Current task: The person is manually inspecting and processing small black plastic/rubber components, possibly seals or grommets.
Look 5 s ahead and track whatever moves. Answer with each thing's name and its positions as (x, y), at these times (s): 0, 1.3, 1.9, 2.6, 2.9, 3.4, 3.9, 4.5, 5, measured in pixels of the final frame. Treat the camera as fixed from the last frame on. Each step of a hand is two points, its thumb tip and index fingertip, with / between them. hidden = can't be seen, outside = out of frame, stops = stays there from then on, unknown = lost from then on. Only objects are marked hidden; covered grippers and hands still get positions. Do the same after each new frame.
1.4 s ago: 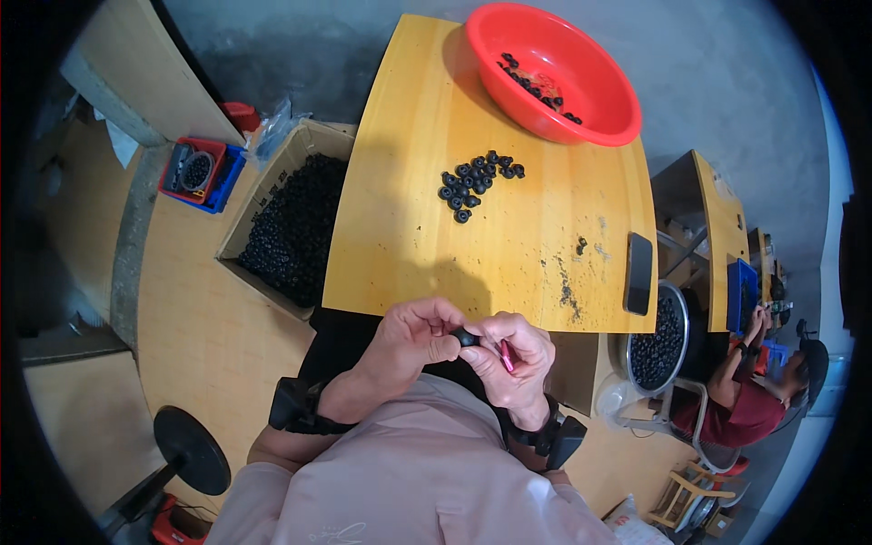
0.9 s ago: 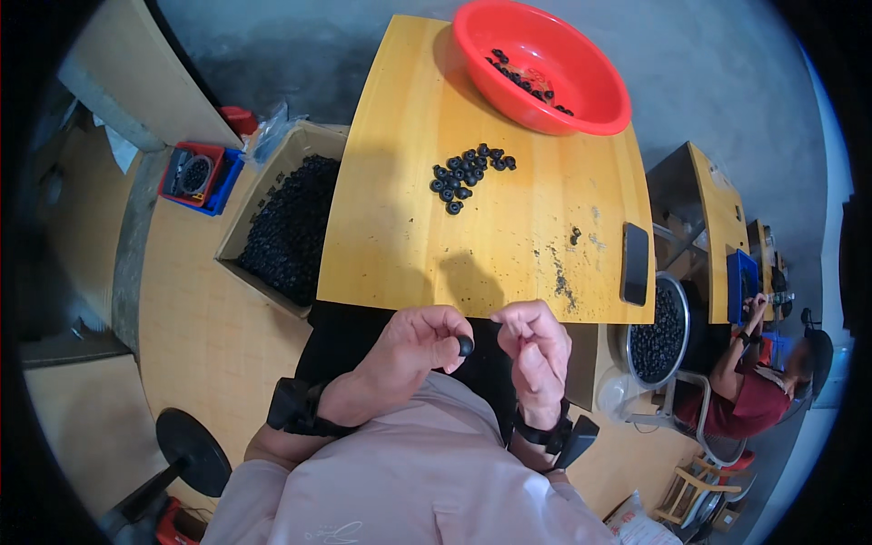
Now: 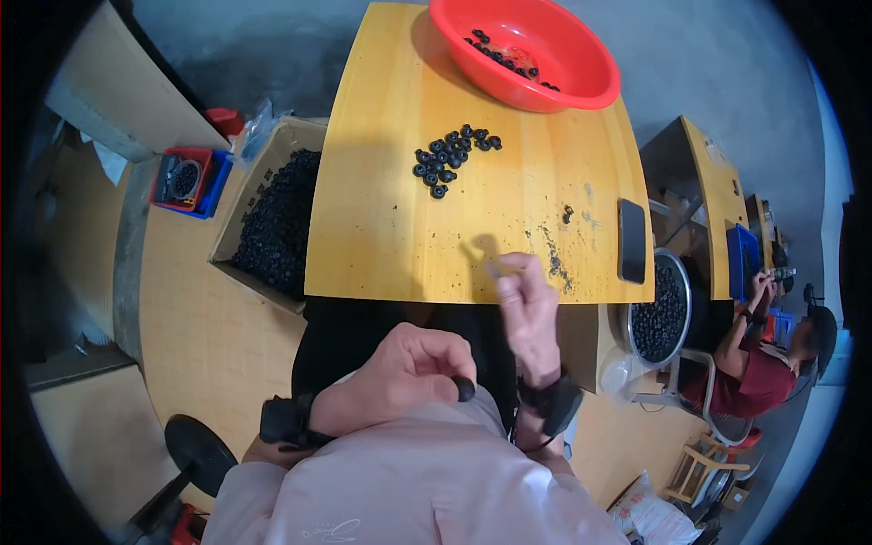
small knife with pink handle: hidden (448, 198) (468, 327) (505, 345) (506, 346) (513, 338) (520, 345) (489, 358) (472, 341)
black rubber grommet: (437, 191) (432, 199) (420, 319) (470, 333) (467, 339) (466, 343) (465, 344) (470, 344) (456, 360)
left hand: (458, 378)/(463, 371) (293, 226)/(293, 218) (423, 319)/(444, 308) (461, 342)/(471, 329) (460, 341)/(469, 333) (464, 348)/(471, 340) (466, 350)/(470, 342) (467, 352)/(473, 342) (458, 372)/(458, 366)
right hand: (500, 290)/(502, 277) (436, 211)/(445, 199) (420, 345)/(438, 311) (455, 349)/(476, 332) (459, 353)/(477, 332) (472, 344)/(476, 337) (501, 350)/(491, 329) (478, 367)/(476, 338) (527, 286)/(520, 276)

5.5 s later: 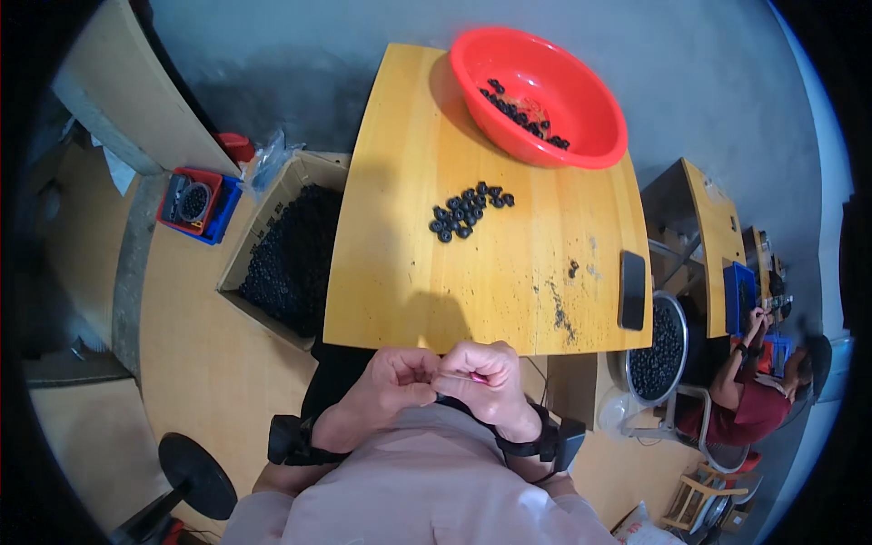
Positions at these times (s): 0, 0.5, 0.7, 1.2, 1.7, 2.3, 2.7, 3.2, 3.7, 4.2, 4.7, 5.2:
small knife with pink handle: (470, 377) (465, 241) (467, 241) (489, 235) (496, 357) (491, 388) (508, 390) (518, 391) (493, 405) (501, 403) (508, 400) (461, 376)
black rubber grommet: (463, 232) hidden hidden hidden (463, 351) (463, 386) (470, 390) (472, 395) (475, 394) (479, 433) (460, 404) (422, 378)
left hand: (436, 396)/(437, 387) (313, 276)/(317, 271) (301, 280)/(298, 268) (373, 336)/(378, 318) (453, 358)/(456, 348) (462, 383)/(471, 377) (467, 396)/(475, 388) (470, 401)/(474, 394) (472, 401)/(478, 389) (483, 445)/(486, 433) (457, 411)/(461, 402) (420, 384)/(425, 376)
right hand: (435, 378)/(449, 380) (460, 245)/(467, 241) (465, 250)/(474, 243) (478, 245)/(493, 237) (449, 374)/(471, 346) (451, 399)/(460, 375) (473, 395)/(473, 381) (493, 393)/(489, 375) (486, 414)/(484, 386) (503, 367)/(499, 350) (472, 413)/(475, 385) (424, 377)/(425, 367)

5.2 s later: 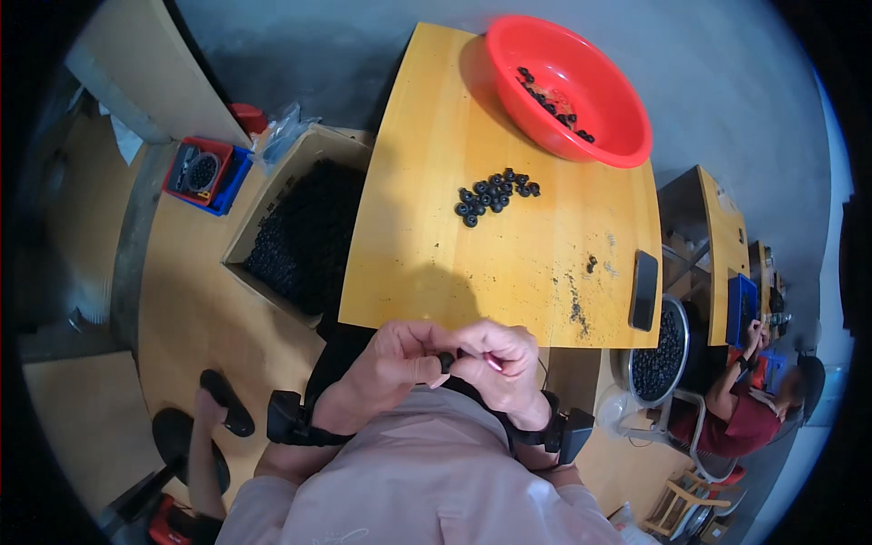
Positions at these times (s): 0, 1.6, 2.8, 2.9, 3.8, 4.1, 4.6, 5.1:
small knife with pink handle: (488, 361) (495, 387) (514, 365) (508, 368) (485, 360) (477, 381) (481, 382) (510, 334)
black rubber grommet: (446, 361) (475, 371) (466, 369) (467, 372) (449, 363) (456, 365) (460, 366) (451, 375)
left hand: (445, 368)/(448, 359) (475, 381)/(479, 368) (469, 377)/(468, 367) (469, 378)/(469, 369) (446, 368)/(454, 361) (453, 375)/(464, 358) (459, 378)/(469, 360) (449, 382)/(454, 372)
right hand: (450, 361)/(452, 350) (486, 395)/(485, 365) (512, 375)/(496, 339) (476, 402)/(483, 353) (484, 366)/(476, 337) (468, 388)/(467, 358) (469, 384)/(470, 361) (492, 333)/(494, 315)

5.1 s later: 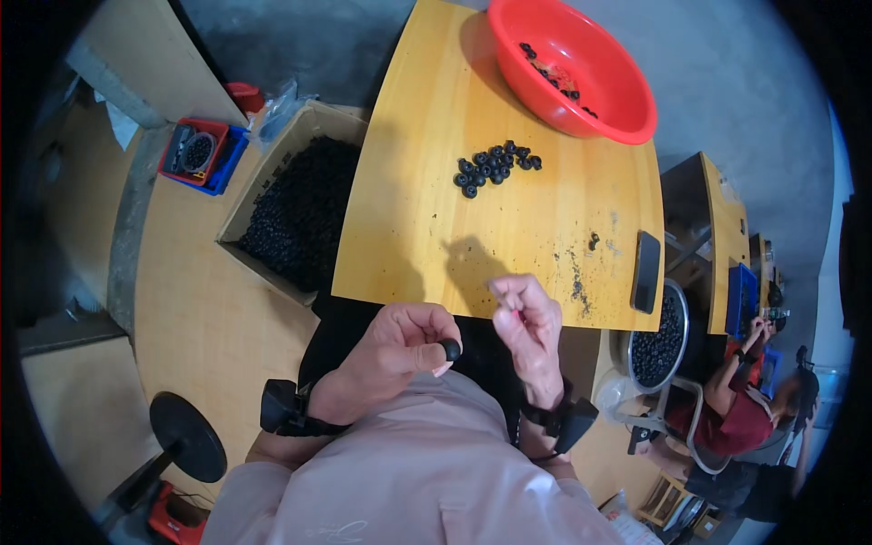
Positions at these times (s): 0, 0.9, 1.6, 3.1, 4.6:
small knife with pink handle: (512, 309) (481, 185) (488, 328) (517, 381) (531, 339)
black rubber grommet: (469, 191) (468, 185) (452, 313) (495, 352) (483, 369)
left hand: (448, 358)/(453, 348) (324, 223)/(331, 221) (461, 326)/(465, 313) (482, 345)/(488, 346) (477, 372)/(478, 365)
right hand: (493, 308)/(495, 290) (472, 196)/(485, 188) (464, 325)/(473, 310) (506, 398)/(512, 363) (523, 347)/(523, 321)

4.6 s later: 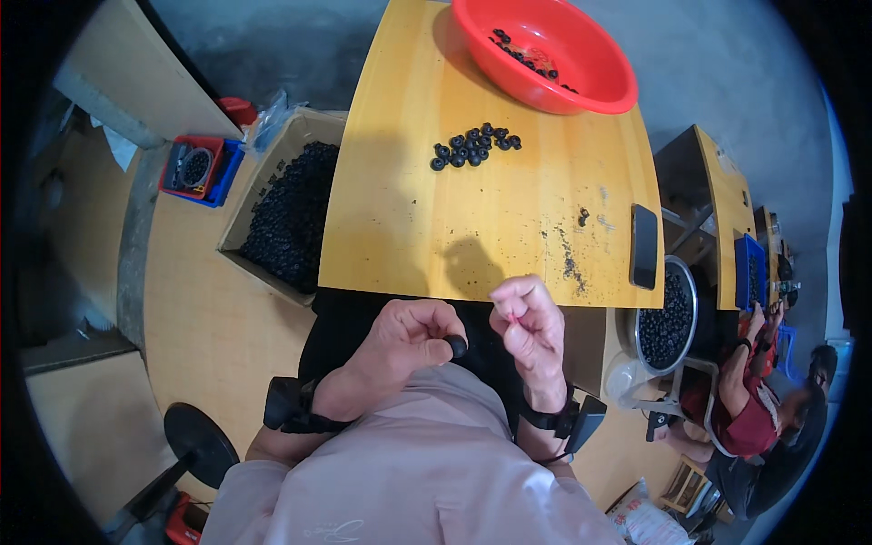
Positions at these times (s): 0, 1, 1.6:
small knife with pink handle: (511, 316) (468, 170) (492, 294)
black rubber grommet: (456, 159) hidden (457, 291)
left hand: (457, 353)/(458, 346) (307, 222)/(305, 209) (453, 294)/(458, 282)
right hand: (503, 325)/(503, 298) (464, 175)/(471, 164) (457, 298)/(465, 288)

